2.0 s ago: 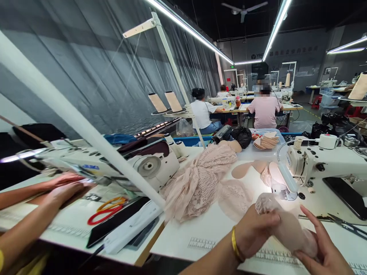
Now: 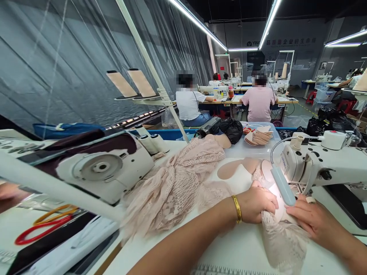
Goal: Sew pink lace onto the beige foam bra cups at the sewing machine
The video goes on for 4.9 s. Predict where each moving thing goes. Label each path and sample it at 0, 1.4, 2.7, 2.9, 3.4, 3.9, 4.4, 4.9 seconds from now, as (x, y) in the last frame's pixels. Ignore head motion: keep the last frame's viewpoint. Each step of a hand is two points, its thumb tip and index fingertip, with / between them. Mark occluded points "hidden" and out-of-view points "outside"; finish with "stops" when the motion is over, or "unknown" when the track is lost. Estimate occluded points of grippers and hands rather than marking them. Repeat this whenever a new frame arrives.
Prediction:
lace-covered foam bra cup: (280, 222) (283, 207) (283, 210) (283, 209) (283, 209) (283, 208) (283, 207) (277, 199)
right hand: (296, 214)/(284, 216) (302, 205)/(290, 199) (301, 206)/(281, 195) (299, 206)/(280, 197) (301, 207)/(283, 197) (304, 203)/(294, 196) (303, 205)/(294, 203) (298, 216)/(288, 221)

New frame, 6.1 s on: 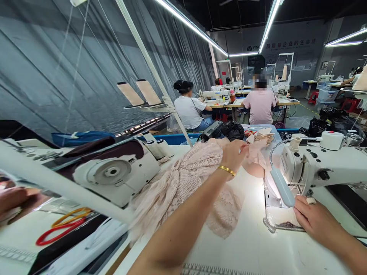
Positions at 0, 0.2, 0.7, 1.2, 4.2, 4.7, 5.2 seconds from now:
lace-covered foam bra cup: (253, 155) (245, 167) (276, 207) (281, 207) hidden outside outside
lace-covered foam bra cup: (255, 167) (255, 173) (254, 187) (254, 187) hidden hidden hidden
pink lace piece: (225, 212) (225, 212) (225, 212) (225, 212) (225, 212) (225, 212) outside
left hand: (247, 149)/(248, 152) (250, 188)/(251, 192) (273, 224)/(272, 224) (273, 213)/(277, 212) outside outside outside
right hand: (297, 208)/(291, 210) (297, 207)/(294, 214) (295, 214)/(285, 214) (296, 211)/(293, 218) unknown

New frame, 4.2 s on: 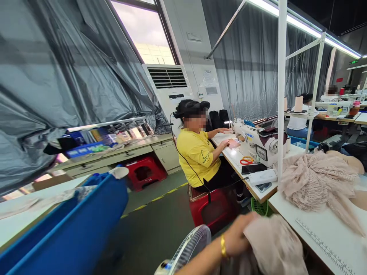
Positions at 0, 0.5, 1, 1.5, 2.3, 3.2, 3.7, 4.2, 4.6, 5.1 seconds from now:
lace-covered foam bra cup: (274, 246) (237, 153) (250, 140) hidden hidden hidden hidden hidden hidden hidden
pink lace piece: (349, 202) (349, 202) outside outside outside outside outside outside outside outside
left hand: (266, 230)/(261, 228) (248, 138)/(245, 136) outside outside outside outside outside outside outside outside

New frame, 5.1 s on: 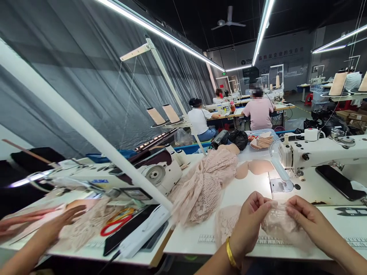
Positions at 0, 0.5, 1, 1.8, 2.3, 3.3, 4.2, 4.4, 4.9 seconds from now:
pink lace piece: (282, 223) (275, 219) (279, 219) (271, 194) (270, 200) (271, 193) (260, 190) (260, 190) (274, 189)
beige foam bra cup: (241, 170) (242, 168) (264, 198) (266, 187) (273, 191) (273, 189) (277, 190) (278, 190) (279, 186)
left hand: (274, 204)/(263, 210) (251, 180)/(251, 174) (261, 191)/(258, 195) (260, 193)/(256, 194) (266, 194)/(265, 193) (276, 204)/(266, 203) (277, 201)/(278, 201) (277, 201)/(279, 201) (277, 192)/(279, 194)
right hand: (286, 209)/(287, 215) (278, 192)/(284, 204) (287, 184)/(281, 196) (282, 198)/(272, 195) (289, 196)/(283, 203) (293, 198)/(280, 198) (291, 201)/(285, 204) (292, 199)/(284, 200) (293, 193)/(290, 198)

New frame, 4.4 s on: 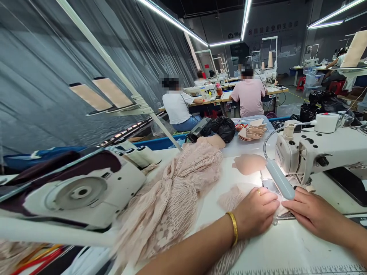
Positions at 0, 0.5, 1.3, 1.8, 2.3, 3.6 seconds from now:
pink lace piece: (252, 199) (270, 196) (268, 184) (267, 212) (297, 262) (294, 257)
beige foam bra cup: (278, 203) (278, 196) (273, 186) (272, 215) (303, 267) (300, 260)
left hand: (275, 212)/(277, 211) (274, 199)/(276, 200) (275, 191)/(277, 189) (284, 267)/(297, 266) (277, 231)/(284, 224) (288, 244)/(289, 226)
right hand: (293, 209)/(283, 210) (294, 199)/(289, 205) (294, 198)/(292, 205) (284, 229)/(281, 203) outside/(316, 226) (315, 250)/(303, 222)

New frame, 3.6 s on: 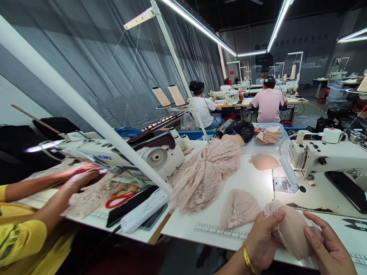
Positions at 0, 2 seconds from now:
pink lace piece: (290, 228) (286, 210)
beige foam bra cup: (294, 231) (284, 196)
left hand: (286, 210)/(289, 207) (277, 199)/(276, 202)
right hand: (306, 227)/(302, 212) (302, 197)/(290, 196)

